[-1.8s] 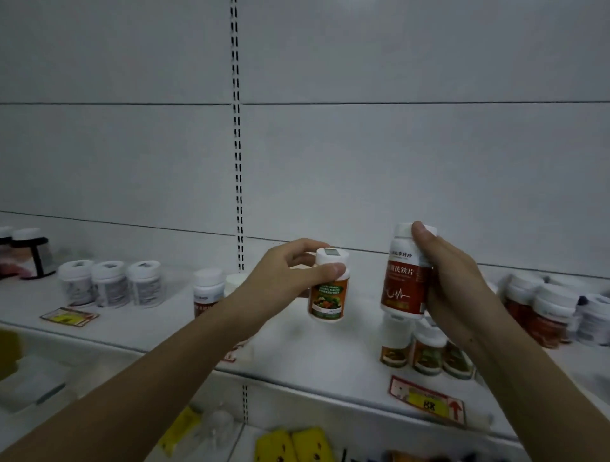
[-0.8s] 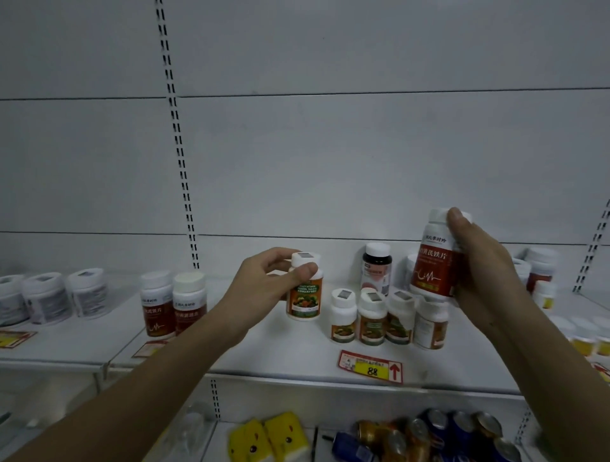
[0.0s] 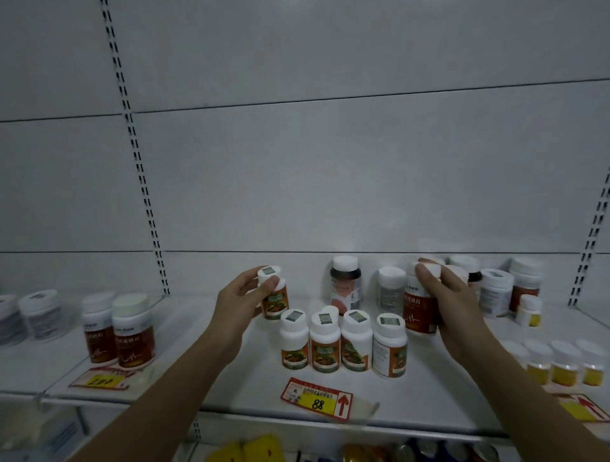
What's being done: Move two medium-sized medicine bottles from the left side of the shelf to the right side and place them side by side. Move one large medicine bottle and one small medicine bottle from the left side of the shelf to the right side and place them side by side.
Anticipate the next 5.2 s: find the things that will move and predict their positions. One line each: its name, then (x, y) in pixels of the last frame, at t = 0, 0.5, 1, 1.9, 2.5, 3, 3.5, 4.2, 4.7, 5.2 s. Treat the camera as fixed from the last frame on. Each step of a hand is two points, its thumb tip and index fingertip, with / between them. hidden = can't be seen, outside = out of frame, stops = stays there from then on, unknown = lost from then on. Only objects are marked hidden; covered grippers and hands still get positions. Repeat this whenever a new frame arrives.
white bottle with orange-green label: (273, 292) (293, 299) (296, 306) (310, 305) stops
white bottle with red label: (421, 299) (405, 307) (405, 312) (414, 299) (289, 254) (162, 269) (131, 261) (112, 307) (115, 296) (115, 296)
left hand: (272, 280)/(268, 267) (293, 295)/(290, 281) (286, 306)/(296, 297) (275, 306)/(284, 297) (139, 246)/(154, 243) (56, 336)/(70, 331) (64, 341)/(77, 338) (61, 338)/(74, 336) (57, 345)/(70, 342) (92, 271)/(106, 269)
right hand: (420, 267)/(420, 257) (400, 289)/(399, 270) (396, 294)/(401, 277) (417, 277)/(417, 262) (292, 211)/(271, 222) (143, 240)/(151, 233) (115, 245)/(129, 232) (107, 285)/(102, 280) (134, 269)/(132, 272) (267, 284)/(269, 305)

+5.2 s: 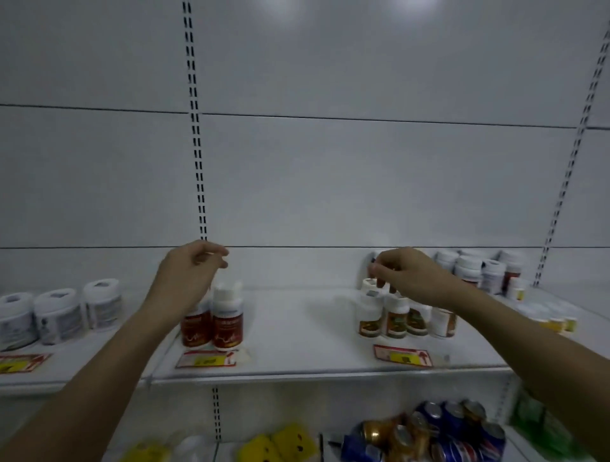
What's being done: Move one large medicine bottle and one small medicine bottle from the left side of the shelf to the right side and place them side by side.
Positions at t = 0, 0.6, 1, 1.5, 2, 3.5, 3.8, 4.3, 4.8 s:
dark bottle with pink label: (383, 268) (383, 268) (383, 268) (386, 272) (402, 230) outside outside outside outside
white bottle with gray-white label: (420, 274) (420, 274) (420, 274) (416, 272) (460, 226) outside outside outside outside
left hand: (217, 255)/(230, 253) (386, 262)/(392, 260) (379, 257)/(369, 247) (399, 266)/(380, 254) (417, 223)/(395, 207) outside outside outside outside
right hand: (370, 264)/(372, 281) (505, 266)/(502, 274) (429, 261)/(431, 257) (408, 271)/(418, 258) (462, 219)/(451, 211) outside outside outside outside

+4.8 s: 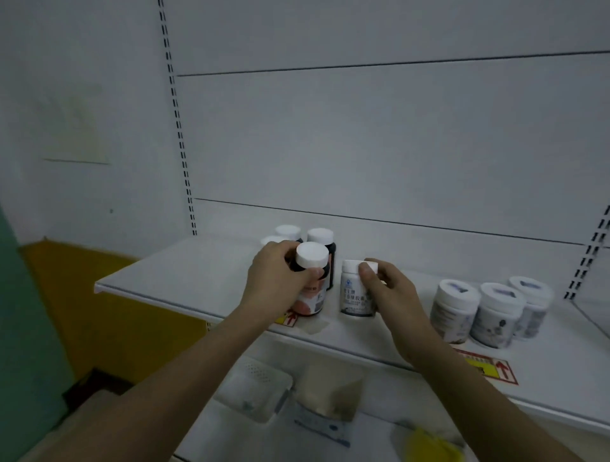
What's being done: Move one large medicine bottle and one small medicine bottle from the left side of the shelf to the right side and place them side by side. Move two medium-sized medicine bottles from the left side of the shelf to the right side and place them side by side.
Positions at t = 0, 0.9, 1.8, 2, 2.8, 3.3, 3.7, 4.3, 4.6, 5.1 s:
white bottle with gray-white label: (358, 288) (452, 252) (435, 286) (441, 280) (441, 280) hidden hidden hidden hidden hidden
left hand: (320, 269)/(306, 249) (364, 268)/(360, 245) (401, 313)/(387, 298) (398, 314)/(386, 299) outside unknown
right hand: (365, 264)/(361, 259) (472, 228)/(459, 214) (442, 273)/(440, 264) (463, 255)/(463, 252) outside unknown

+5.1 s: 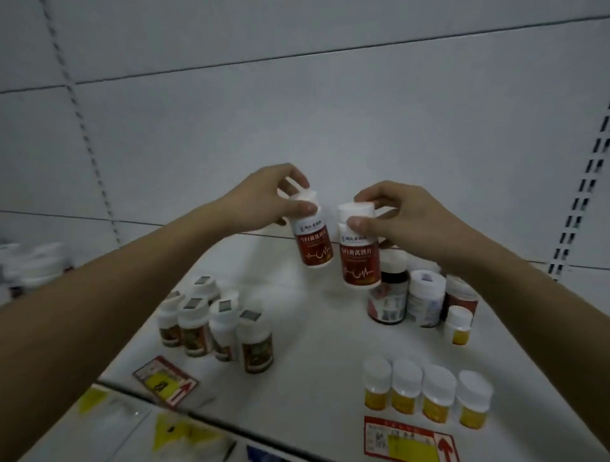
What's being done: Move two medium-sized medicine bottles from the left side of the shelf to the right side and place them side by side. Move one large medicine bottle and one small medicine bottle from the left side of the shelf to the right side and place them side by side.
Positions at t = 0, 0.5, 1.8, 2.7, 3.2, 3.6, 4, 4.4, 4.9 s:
white bottle with red label: (310, 230) (103, 207) (40, 209) (47, 238) hidden hidden hidden hidden hidden
white bottle with red label: (359, 246) (162, 219) (59, 260) (42, 254) hidden hidden hidden hidden hidden
dark bottle with pink label: (388, 290) (388, 290) (388, 290) (388, 290) (388, 290) (388, 290) (388, 290) (388, 290) (382, 303)
left hand: (314, 203)/(309, 186) (104, 166)/(100, 151) (58, 191)/(61, 181) (80, 206)/(94, 201) (136, 290)/(168, 275) (301, 435)/(325, 400) (368, 268)/(378, 255) (393, 261)/(398, 236) (403, 287)/(392, 262)
right hand: (349, 217)/(353, 197) (158, 176)/(171, 163) (63, 248)/(81, 242) (65, 217)/(84, 220) (123, 360)/(121, 383) outside (427, 331)/(431, 329) (421, 274)/(433, 258) (401, 289)/(414, 284)

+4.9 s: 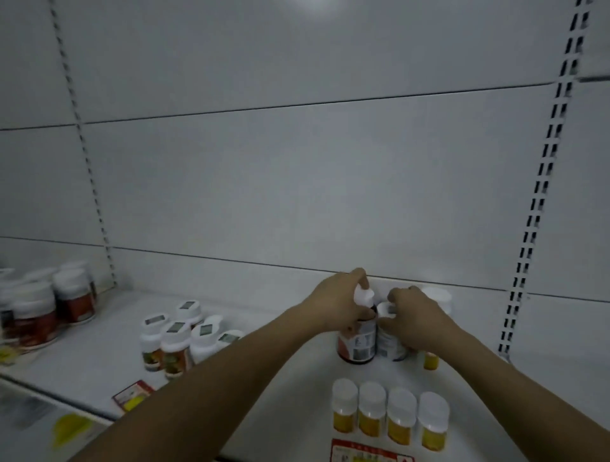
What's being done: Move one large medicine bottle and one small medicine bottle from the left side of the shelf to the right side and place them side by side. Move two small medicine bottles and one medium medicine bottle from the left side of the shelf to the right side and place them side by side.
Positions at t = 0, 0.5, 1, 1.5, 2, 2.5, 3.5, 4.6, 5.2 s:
dark bottle with pink label: (357, 329) (242, 269) outside outside outside outside outside outside hidden
white bottle with gray-white label: (391, 332) (291, 286) outside outside outside outside outside hidden outside
left hand: (375, 312)/(365, 289) (254, 233)/(241, 217) outside outside outside outside outside outside outside
right hand: (375, 315)/(388, 310) (288, 252)/(296, 250) outside outside outside outside (22, 242)/(36, 241) outside outside

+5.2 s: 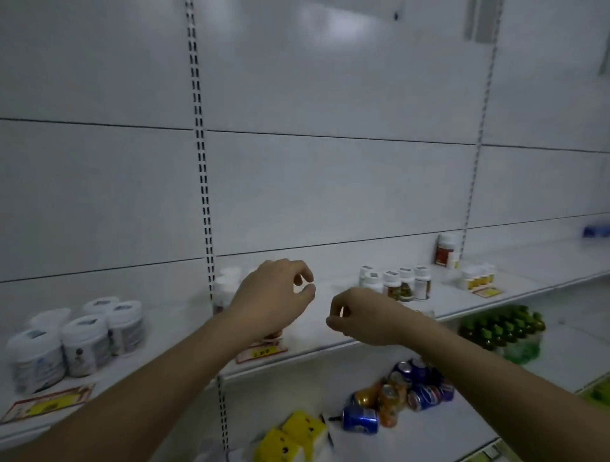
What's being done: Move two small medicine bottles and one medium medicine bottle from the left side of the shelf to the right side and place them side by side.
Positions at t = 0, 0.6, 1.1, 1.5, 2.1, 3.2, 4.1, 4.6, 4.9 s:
small white bottle with yellow label: hidden hidden hidden (376, 276) (418, 237) (449, 270) stops
white bottle with red label: (444, 250) (444, 250) (444, 250) (444, 250) (444, 250) (444, 250) (444, 250) (446, 248) (435, 223)
left hand: (315, 280)/(315, 275) (406, 257)/(410, 256) (338, 282)/(333, 280) (341, 287)/(335, 282) (350, 237)/(356, 236) (448, 278)/(451, 266) (444, 265)/(452, 264) (453, 244)/(454, 243) (420, 221)/(420, 221)
right hand: (324, 316)/(331, 321) (472, 282)/(469, 288) (392, 251)/(388, 250) (383, 279)/(372, 276) (421, 231)/(411, 232) (456, 257)/(450, 251) (460, 260)/(455, 260) (446, 240)/(443, 230) (436, 215)/(434, 205)

